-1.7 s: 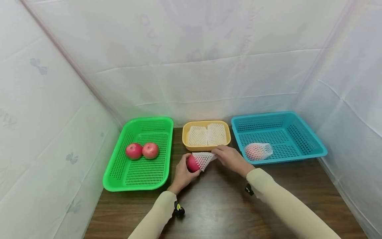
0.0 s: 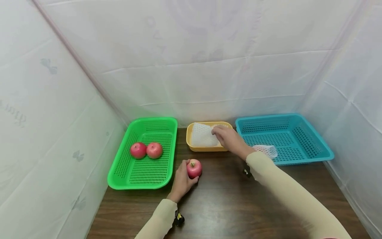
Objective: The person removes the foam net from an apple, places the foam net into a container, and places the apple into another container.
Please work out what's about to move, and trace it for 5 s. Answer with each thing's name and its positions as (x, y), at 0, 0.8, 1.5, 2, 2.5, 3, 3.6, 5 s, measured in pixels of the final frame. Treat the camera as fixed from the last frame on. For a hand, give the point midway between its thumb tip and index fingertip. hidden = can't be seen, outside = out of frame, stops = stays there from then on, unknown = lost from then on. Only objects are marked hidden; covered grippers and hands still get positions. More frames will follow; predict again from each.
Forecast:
red apple: (194, 168) (194, 168) (194, 168) (195, 168) (195, 168) (195, 168) (195, 168) (192, 159)
white foam net: (204, 133) (199, 126) (198, 129) (200, 133) stops
left hand: (189, 170) (190, 170) (190, 170) (190, 170) (190, 170) (190, 170) (190, 170) (189, 161)
right hand: (208, 134) (201, 130) (197, 135) (199, 140) (199, 138) (192, 142) (192, 144) (193, 148)

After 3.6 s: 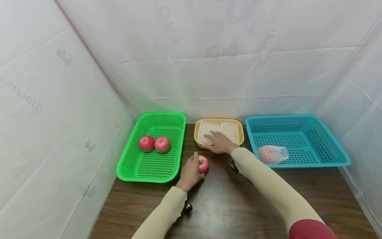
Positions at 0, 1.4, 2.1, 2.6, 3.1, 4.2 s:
red apple: (201, 165) (199, 156) (188, 146) (177, 143) (170, 142) (162, 146)
left hand: (196, 167) (195, 158) (185, 147) (174, 143) (167, 143) (156, 147)
right hand: (199, 141) (200, 145) (196, 147) (191, 148) (185, 148) (176, 150)

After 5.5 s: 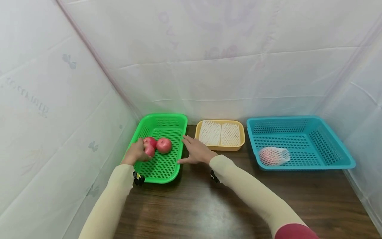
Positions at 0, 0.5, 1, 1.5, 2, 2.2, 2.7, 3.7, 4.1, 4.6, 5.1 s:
left hand: (142, 151) (139, 152) (139, 152) (140, 152) (141, 151) (142, 145) (150, 137) (163, 130) (168, 130) (177, 129) unknown

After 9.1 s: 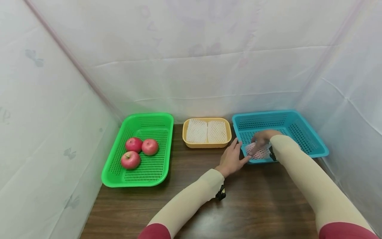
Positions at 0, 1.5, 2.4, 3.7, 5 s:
apple in white foam net: (257, 150) (258, 149) (257, 146) (254, 140) (250, 134)
right hand: (247, 148) (246, 149) (248, 145) (248, 140) (244, 134)

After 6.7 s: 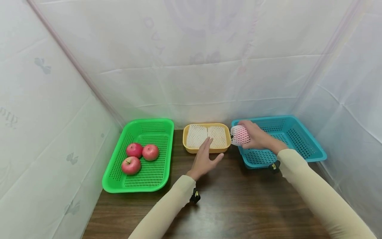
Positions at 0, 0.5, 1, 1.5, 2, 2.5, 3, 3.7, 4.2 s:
apple in white foam net: (241, 135) (232, 139) (223, 144) (218, 149) (216, 154) (214, 157) (213, 162) stops
left hand: (213, 147) (206, 146) (199, 148) (196, 149) (195, 149) (193, 150) (193, 150) stops
right hand: (236, 135) (226, 139) (217, 144) (212, 149) (210, 155) (209, 157) (208, 161) stops

